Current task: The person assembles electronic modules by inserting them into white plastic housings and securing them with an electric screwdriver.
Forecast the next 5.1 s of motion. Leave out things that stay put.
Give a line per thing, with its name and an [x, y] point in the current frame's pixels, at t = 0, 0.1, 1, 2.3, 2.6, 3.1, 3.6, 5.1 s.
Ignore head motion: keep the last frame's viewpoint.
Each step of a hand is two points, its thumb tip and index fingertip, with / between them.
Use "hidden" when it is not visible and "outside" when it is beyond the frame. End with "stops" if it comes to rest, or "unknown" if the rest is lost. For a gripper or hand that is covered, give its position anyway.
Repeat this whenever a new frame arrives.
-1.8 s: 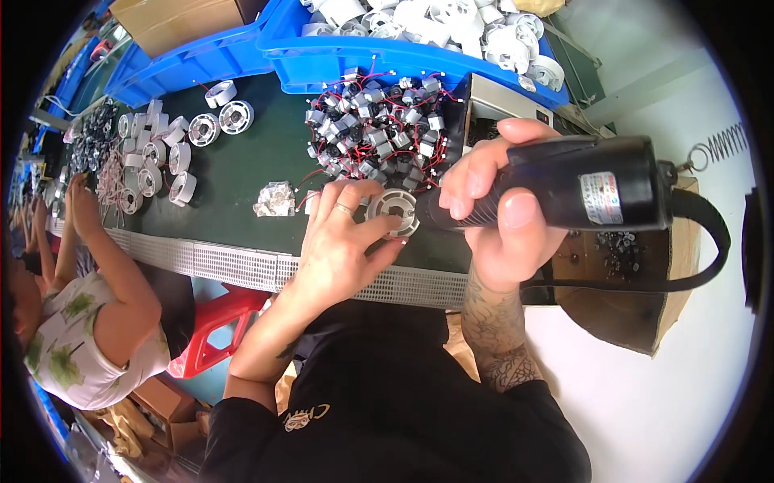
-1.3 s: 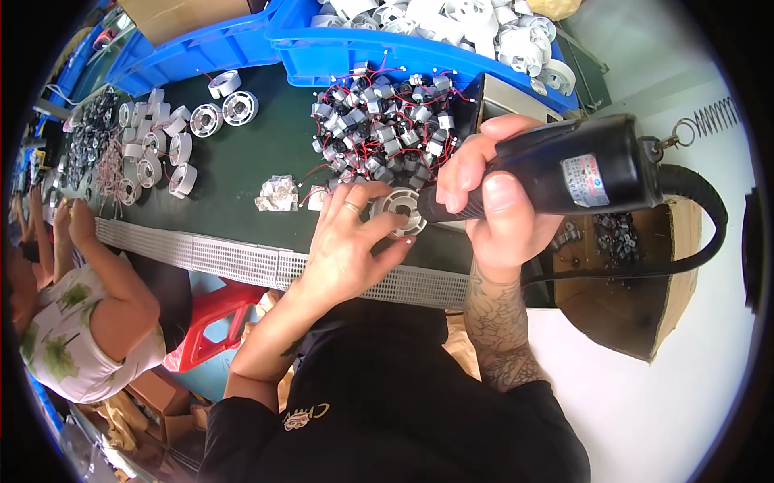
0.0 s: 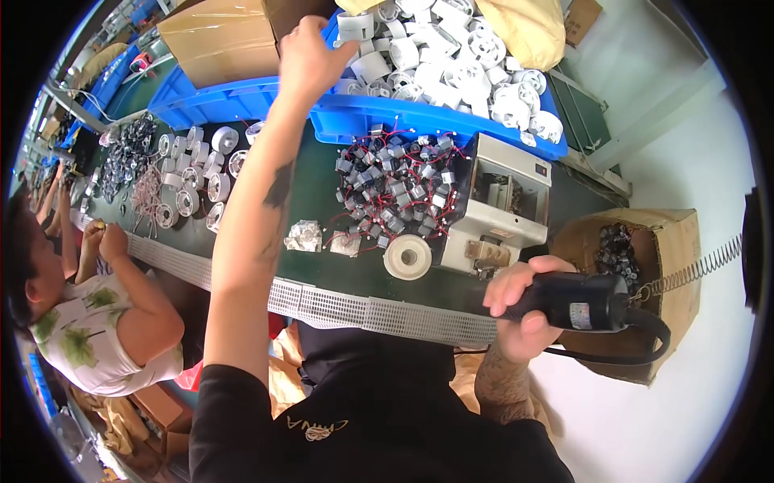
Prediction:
black electric screwdriver: [562, 301] [555, 307] [550, 295] [572, 301] [580, 297] [589, 274] [569, 272] [539, 257]
round white plastic housing: [354, 27] [357, 27] [420, 258] [413, 257] stops
small wired motor module: hidden hidden hidden [427, 226] [415, 246] [408, 250] [411, 257] [411, 256]
left hand: [353, 44]/[321, 25] [371, 29]/[327, 8] [412, 273]/[428, 237] [425, 240]/[419, 232] [416, 251]/[415, 243] [408, 251]/[408, 232] [413, 255]/[407, 237] [422, 282]/[424, 258]
right hand: [538, 328]/[544, 251] [525, 334]/[535, 256] [521, 314]/[533, 252] [553, 322]/[559, 252] [561, 316]/[566, 248] [569, 283]/[581, 226] [558, 293]/[553, 225] [552, 311]/[538, 186]

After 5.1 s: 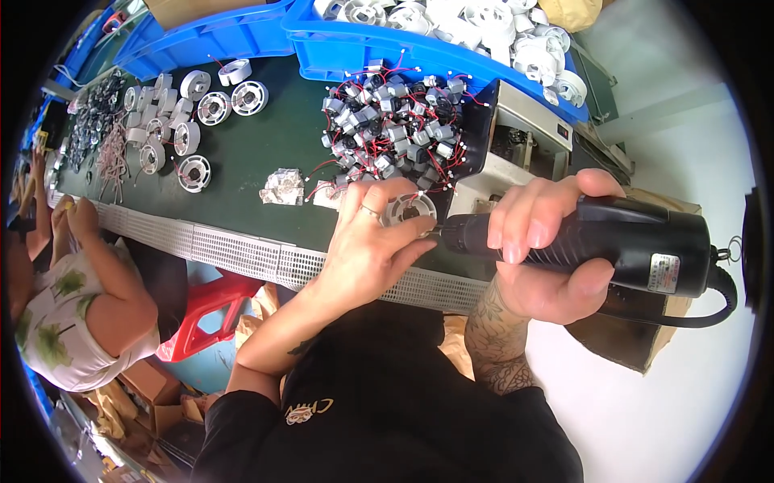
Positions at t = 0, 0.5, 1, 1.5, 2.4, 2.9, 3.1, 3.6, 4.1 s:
black electric screwdriver: [593, 242] [596, 256] [592, 255] [585, 248] [553, 228] [561, 213] [614, 256] [595, 239] [598, 249]
round white plastic housing: [411, 215] [411, 214] [410, 214] [408, 213] [408, 216] [408, 213] [362, 166] [208, 117] [208, 117]
small wired motor module: [410, 214] [409, 216] [408, 214] [408, 213] [409, 216] [408, 213] [362, 167] hidden hidden
left hand: [420, 244]/[425, 218] [424, 250]/[419, 231] [422, 249]/[418, 229] [421, 247]/[416, 226] [416, 238]/[407, 186] [414, 238]/[411, 187] [366, 193]/[347, 141] [323, 23]/[306, 0] [384, 75]/[381, 38]
right hand: [603, 311]/[593, 155] [611, 326]/[603, 179] [595, 328]/[602, 164] [579, 317]/[595, 155] [497, 241]/[505, 160] [521, 244]/[522, 144] [542, 292]/[616, 166] [522, 271]/[561, 180] [529, 270]/[573, 187]

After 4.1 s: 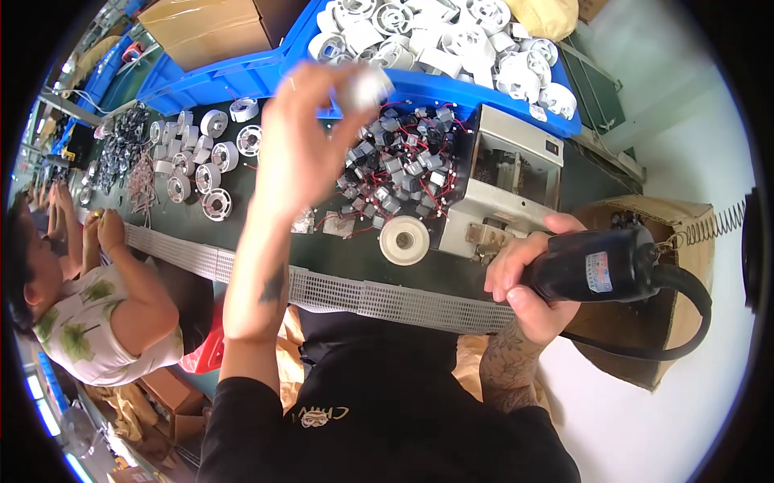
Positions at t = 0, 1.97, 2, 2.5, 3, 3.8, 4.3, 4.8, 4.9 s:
black electric screwdriver: [580, 267] [588, 269] [585, 267] [573, 246] [539, 210] [513, 219] [598, 291] [575, 312] [578, 316]
round white plastic housing: [364, 88] [404, 242] [403, 242] [404, 241] [407, 242] [403, 241] [242, 116] [225, 121] [225, 121]
left hand: [365, 115]/[357, 80] [392, 238]/[382, 241] [393, 239]/[383, 241] [397, 243]/[389, 245] [405, 242]/[392, 224] [405, 243]/[398, 223] [237, 106]/[230, 103] [357, 15]/outside [357, 14]/outside
right hand: [508, 293]/[552, 205] [530, 255]/[579, 208] [525, 258]/[574, 206] [489, 254]/[527, 163] [456, 215]/[486, 147] [428, 223]/[464, 161] [549, 298]/[590, 226] [502, 316]/[560, 247] [508, 317]/[565, 250]

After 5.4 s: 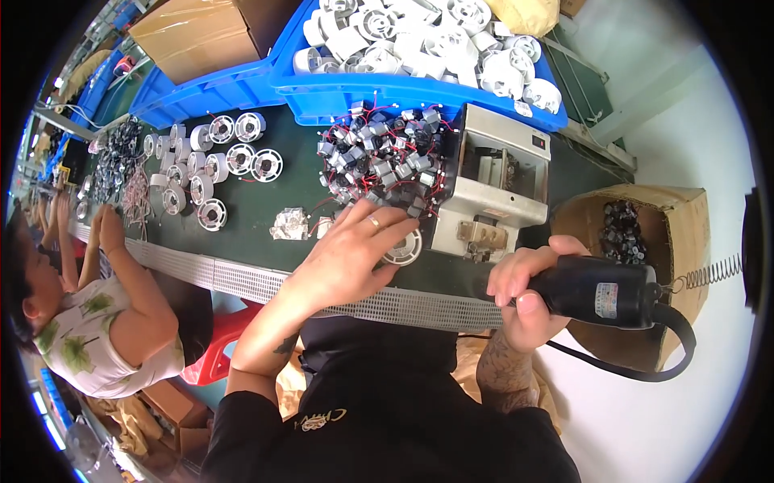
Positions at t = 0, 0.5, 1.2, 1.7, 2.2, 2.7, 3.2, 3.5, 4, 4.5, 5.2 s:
black electric screwdriver: [580, 290] [584, 302] [585, 289] [606, 288] [593, 260] [591, 260] [585, 255] [576, 255] [527, 220] [506, 230] [587, 273]
round white plastic housing: [402, 243] [399, 241] [399, 241] [402, 241] [401, 241] [401, 241] [401, 241] [401, 242] [401, 241] [403, 243] [231, 127]
small wired motor module: hidden hidden [381, 216] [386, 237] [382, 229] [372, 224] [374, 225] [380, 230] hidden hidden hidden
left hand: [389, 267]/[416, 222] [375, 152]/[371, 134] [396, 231]/[389, 190] [406, 241]/[399, 231] [407, 234]/[403, 224] [385, 224]/[381, 213] [395, 233]/[391, 221] [399, 233]/[389, 220] [406, 235]/[395, 213] [406, 236]/[398, 216] [223, 115]/[216, 114]
right hand: [527, 299]/[563, 227] [529, 309]/[566, 237] [523, 293]/[574, 225] [549, 284]/[598, 221] [544, 250]/[572, 197] [543, 246]/[571, 196] [530, 241]/[566, 194] [506, 262]/[542, 190] [446, 232]/[475, 157] [426, 233]/[452, 171] [542, 278]/[577, 208]

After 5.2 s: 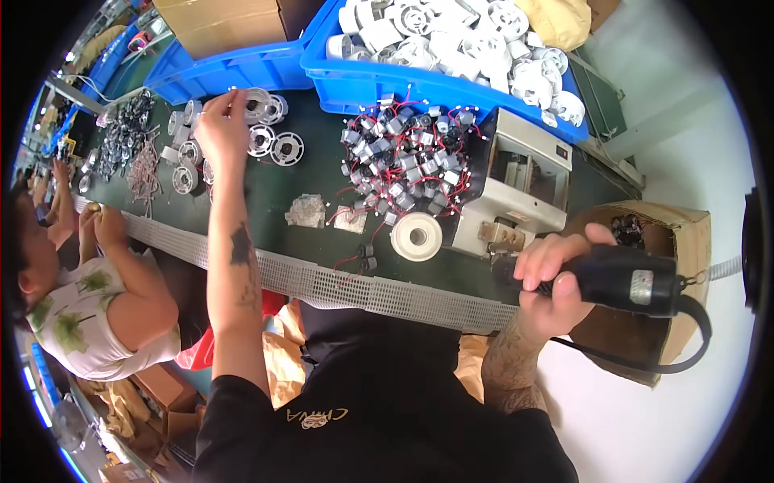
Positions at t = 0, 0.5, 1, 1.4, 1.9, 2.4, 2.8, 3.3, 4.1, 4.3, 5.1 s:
black electric screwdriver: [605, 278] [587, 297] [582, 291] [596, 289] [594, 294] [592, 291] [592, 295] [594, 294] [609, 304] [621, 307] [599, 264]
round white plastic housing: [255, 105] [233, 99] stops
round white plastic housing: hidden hidden [353, 29] [420, 233] stops
small wired motor module: [369, 257] [369, 257] [369, 257] [369, 257] [369, 257] [368, 257] [378, 252] [382, 246] [411, 215] [421, 204] [413, 230]
left hand: [249, 92]/[241, 91] [347, 45]/[335, 33] [352, 39]/[338, 16] [399, 258]/[430, 244] [425, 266]/[429, 211] [347, 262]/[352, 244] [371, 258]/[373, 230] [374, 256]/[380, 237] [410, 239]/[439, 229] [417, 221]/[413, 197] [419, 234]/[409, 216]
right hand: [565, 280]/[599, 218] [534, 297]/[572, 237] [512, 294]/[567, 227] [544, 286]/[588, 232] [535, 291]/[585, 234] [541, 290]/[588, 232] [539, 293]/[587, 235] [541, 292]/[588, 235] [566, 299]/[610, 248] [577, 294]/[621, 244] [554, 253]/[585, 208]

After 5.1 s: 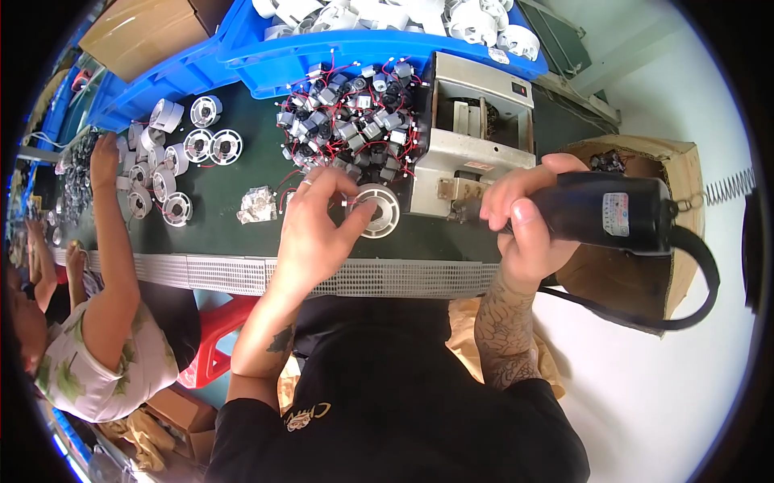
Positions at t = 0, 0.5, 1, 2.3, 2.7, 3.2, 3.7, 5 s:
black electric screwdriver: [583, 211] [556, 195] [508, 172] [560, 250] [552, 262] [559, 251] [564, 256] [604, 247]
round white plastic housing: [375, 211] [377, 207] [376, 209] [176, 134] stops
round white plastic housing: hidden hidden hidden hidden outside [375, 212] stops
small wired motor module: hidden hidden hidden [306, 243] [306, 243] [306, 243] [306, 243] [338, 164]
left hand: [373, 208]/[358, 191] [378, 205]/[373, 185] [381, 207]/[376, 186] [274, 28]/[257, 12] [348, 15]/outside [386, 235]/[376, 201] [313, 226]/[299, 212] [366, 169]/[364, 127]
right hand: [524, 205]/[554, 147] [457, 211]/[491, 109] [406, 188]/[434, 109] [486, 263]/[529, 183] [472, 273]/[517, 193] [480, 261]/[532, 182] [494, 263]/[544, 186] [546, 243]/[584, 172]

